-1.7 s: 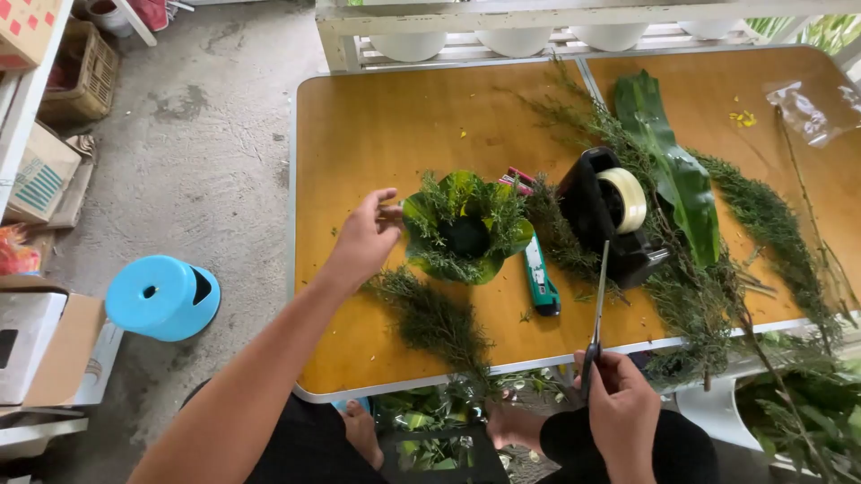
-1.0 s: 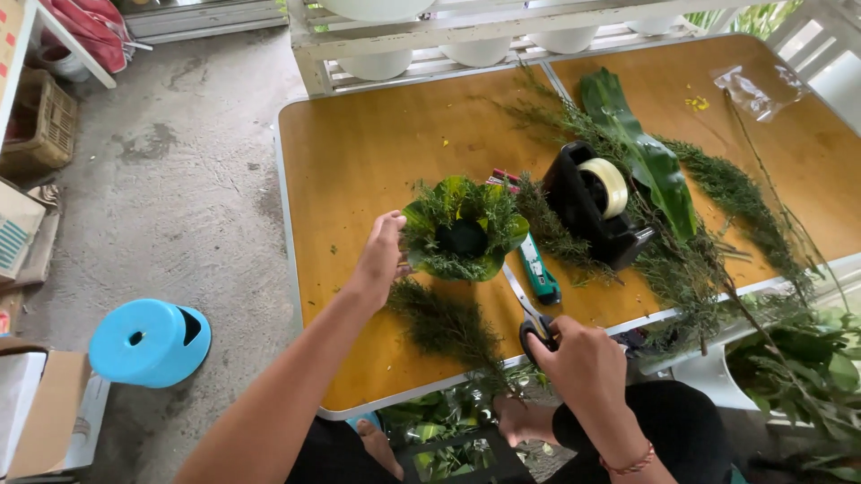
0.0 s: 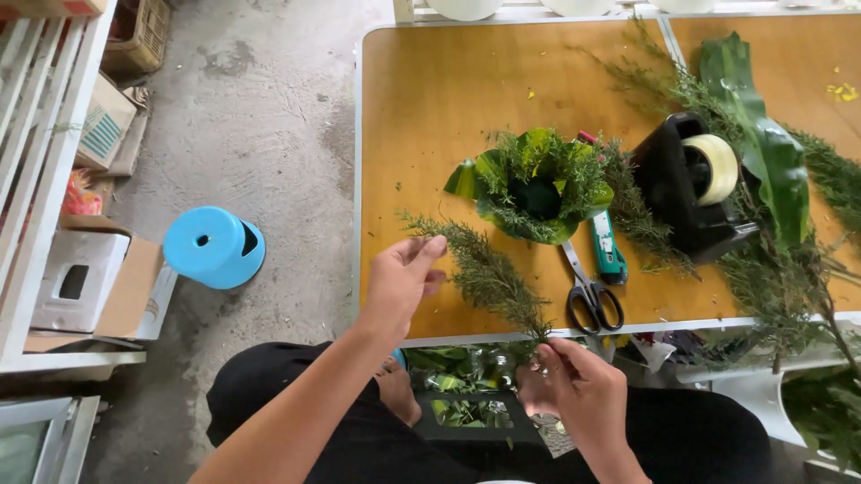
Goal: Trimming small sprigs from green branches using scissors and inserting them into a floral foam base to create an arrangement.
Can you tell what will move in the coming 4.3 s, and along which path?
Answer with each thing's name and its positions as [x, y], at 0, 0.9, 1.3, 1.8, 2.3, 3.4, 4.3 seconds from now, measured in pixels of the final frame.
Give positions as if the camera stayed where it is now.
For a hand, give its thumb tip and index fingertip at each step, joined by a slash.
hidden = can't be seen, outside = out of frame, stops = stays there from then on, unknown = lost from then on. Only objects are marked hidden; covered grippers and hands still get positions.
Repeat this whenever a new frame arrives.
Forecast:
black-handled scissors: [585, 284] [599, 349] [510, 339] [486, 319] [478, 311] [742, 414] [724, 406]
short bushy conifer branch: [490, 277] [469, 280] [463, 274] [465, 274] [467, 277] [492, 285] [492, 285]
small green sprig: [421, 223] [403, 217] [404, 217] [405, 212] [408, 204] [529, 155] [502, 170]
left hand: [441, 241]/[442, 242] [425, 232]/[426, 230] [428, 228]/[430, 228] [428, 227]/[429, 233] [426, 215]/[425, 221] [541, 165]/[532, 158] [516, 181]/[502, 180]
right hand: [542, 359]/[546, 342] [615, 381]/[615, 379] [533, 355]/[503, 391] [497, 332]/[489, 364] [482, 328]/[488, 365] [546, 417]/[535, 380] [533, 405]/[541, 370]

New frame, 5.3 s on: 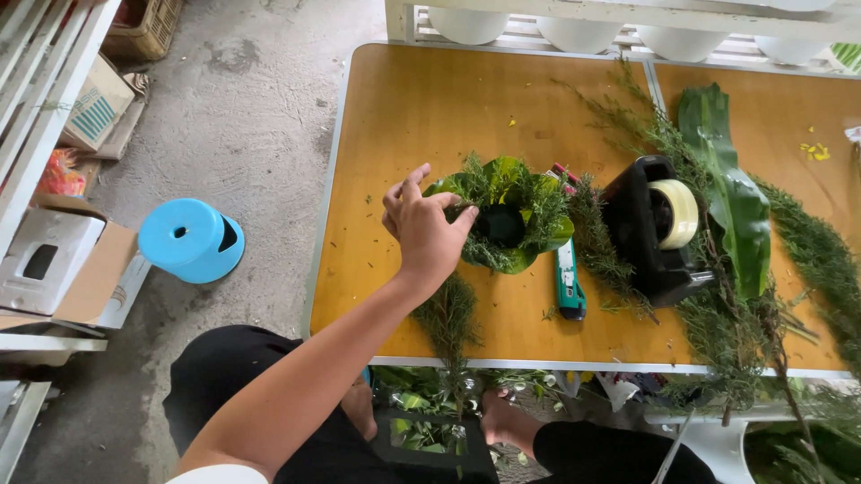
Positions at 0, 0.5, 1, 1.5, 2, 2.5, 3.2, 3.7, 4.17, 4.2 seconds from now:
black-handled scissors: [670, 454] [673, 451] [552, 367] [485, 288] [489, 289] [595, 385] [600, 392] [605, 399] [600, 405] [601, 405]
small green sprig: [460, 203] [464, 206] [447, 191] [458, 183] [462, 176] hidden hidden [539, 209] stops
left hand: [474, 213]/[460, 206] [478, 215]/[468, 210] [469, 211]/[445, 185] [459, 195]/[453, 195] [459, 188]/[455, 189] [492, 202]/[481, 204] [499, 230]/[495, 219] [505, 219]/[506, 237] [509, 235]/[508, 243] [508, 232]/[508, 242]
right hand: [492, 438]/[488, 405] [492, 440]/[496, 383] [560, 401]/[527, 428] [492, 300]/[475, 338] [493, 314]/[481, 349] [590, 405]/[564, 430] [592, 412]/[569, 437] [597, 421]/[572, 443] [592, 423]/[568, 449] [592, 423]/[568, 449]

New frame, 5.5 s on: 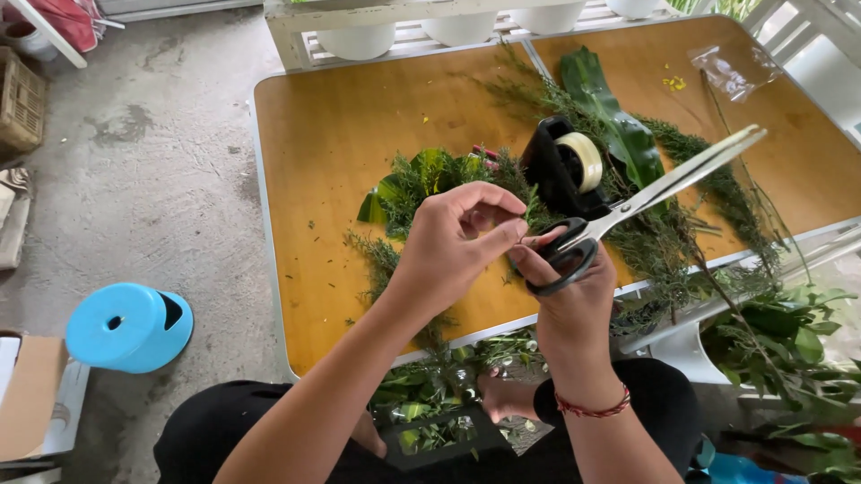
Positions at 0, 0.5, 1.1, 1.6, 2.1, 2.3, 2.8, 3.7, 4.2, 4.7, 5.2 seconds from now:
black-handled scissors: [619, 214] [617, 215] [647, 340] [695, 402] [689, 393] [691, 396] [691, 394] [646, 370] [451, 348] [427, 327] [425, 338]
short bushy conifer branch: [420, 317] [420, 317] [420, 317] [420, 317] [420, 317] [420, 317] [420, 317] [420, 317] [420, 317] [397, 297] [382, 305]
small green sprig: [529, 211] [520, 206] [444, 168] [460, 175] [458, 177] [465, 179] [467, 183] hidden hidden hidden hidden
left hand: [523, 230]/[519, 214] [524, 234]/[514, 195] [444, 171]/[438, 154] [450, 186]/[451, 153] [441, 192]/[449, 155] [447, 191]/[459, 152] [455, 203]/[462, 161] [418, 291]/[419, 295] [390, 254]/[371, 284] [385, 256]/[386, 270] [378, 266]/[379, 267]
right hand: [505, 247]/[536, 242] [505, 247]/[537, 241] [588, 349]/[600, 351] [657, 398]/[672, 407] [653, 395]/[670, 402] [654, 397]/[675, 403] [653, 397]/[673, 406] [625, 384]/[618, 394] [464, 355]/[460, 402] [437, 335]/[432, 376] [432, 347]/[429, 391]

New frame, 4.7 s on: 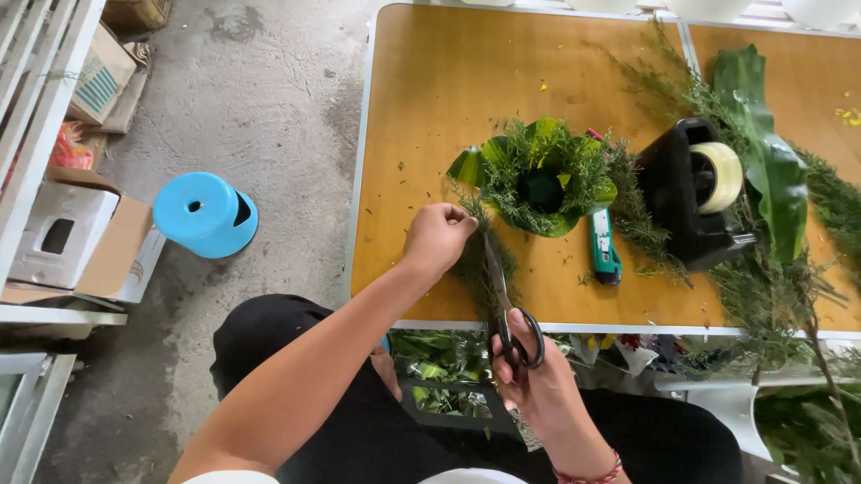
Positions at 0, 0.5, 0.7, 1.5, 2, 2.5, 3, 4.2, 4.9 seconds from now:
black-handled scissors: [503, 301] [498, 312] [495, 313] [488, 315] [489, 312] [540, 307] [525, 332] [513, 347] [517, 351]
thin woody sprig: [471, 206] [466, 207] [460, 206] [429, 179] [421, 157] [476, 212] [494, 224] [491, 228] [454, 206]
tiny green sprig tip: hidden hidden hidden hidden [414, 113] [468, 164] [493, 190] [491, 201] hidden
left hand: [476, 218]/[473, 232] [469, 225]/[468, 227] [466, 226]/[465, 230] [424, 196]/[431, 201] [414, 181]/[414, 186] [472, 230]/[475, 230] [488, 242]/[490, 245] [488, 241]/[487, 250] [453, 224]/[447, 241]
right hand: [513, 313]/[494, 351] [506, 323]/[487, 364] [501, 324]/[487, 363] [489, 331]/[485, 369] [491, 331]/[476, 359] [511, 334]/[505, 333] [526, 365]/[492, 384] [502, 383]/[506, 406] [510, 382]/[518, 411]

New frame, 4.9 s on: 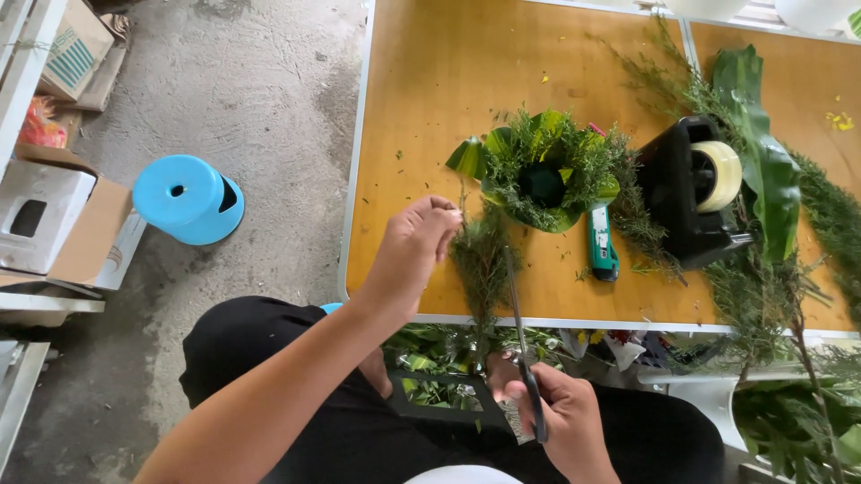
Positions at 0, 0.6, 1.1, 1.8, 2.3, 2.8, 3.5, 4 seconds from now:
black-handled scissors: [522, 350] [628, 284] [623, 253] stops
thin woody sprig: [461, 199] [379, 220] stops
tiny green sprig tip: hidden hidden [514, 270] [512, 256] [588, 123] [569, 155] [570, 154] [580, 160]
left hand: [460, 218]/[453, 235] [476, 259]/[447, 251] [502, 276]/[498, 280] [520, 261]/[510, 259] [489, 183]/[484, 173] stops
right hand: [511, 380]/[517, 408] [612, 302]/[623, 322] [536, 285]/[542, 264] [522, 273]/[521, 263] [574, 149]/[587, 147] [553, 165]/[565, 164] [559, 168]/[565, 159] [573, 181]/[589, 167]

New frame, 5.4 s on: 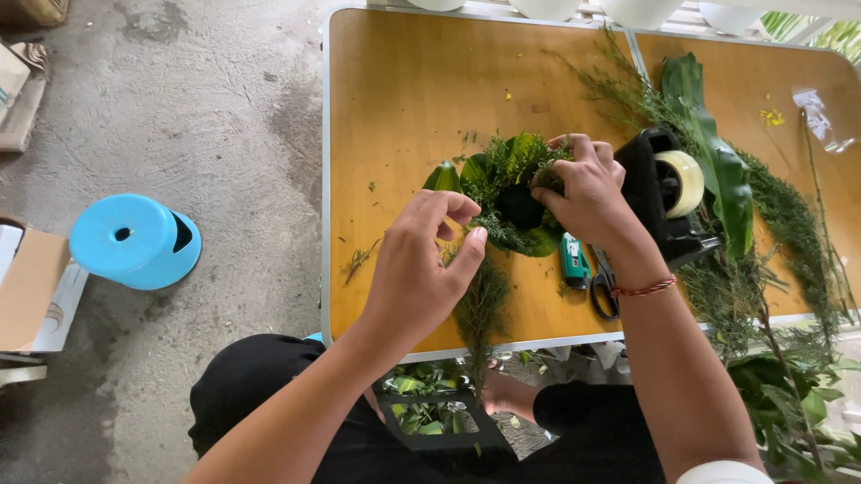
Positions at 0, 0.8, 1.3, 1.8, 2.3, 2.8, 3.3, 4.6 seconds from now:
black-handled scissors: [603, 277] [603, 277] [603, 277] [603, 277] [603, 277] [614, 253] [618, 271] [574, 269]
left hand: [478, 231]/[476, 217] [477, 234]/[475, 220] [479, 234]/[477, 220] [481, 234]/[478, 222] [481, 238]/[477, 223] [522, 180]/[520, 174] [559, 163]/[544, 154] [547, 166]/[536, 160]
right hand: [534, 197]/[548, 189] [529, 197]/[545, 186] [532, 194]/[543, 183] [530, 194]/[539, 184] [586, 176]/[594, 153] [583, 277]/[598, 271] [606, 299]/[623, 299] [570, 279]/[528, 302]

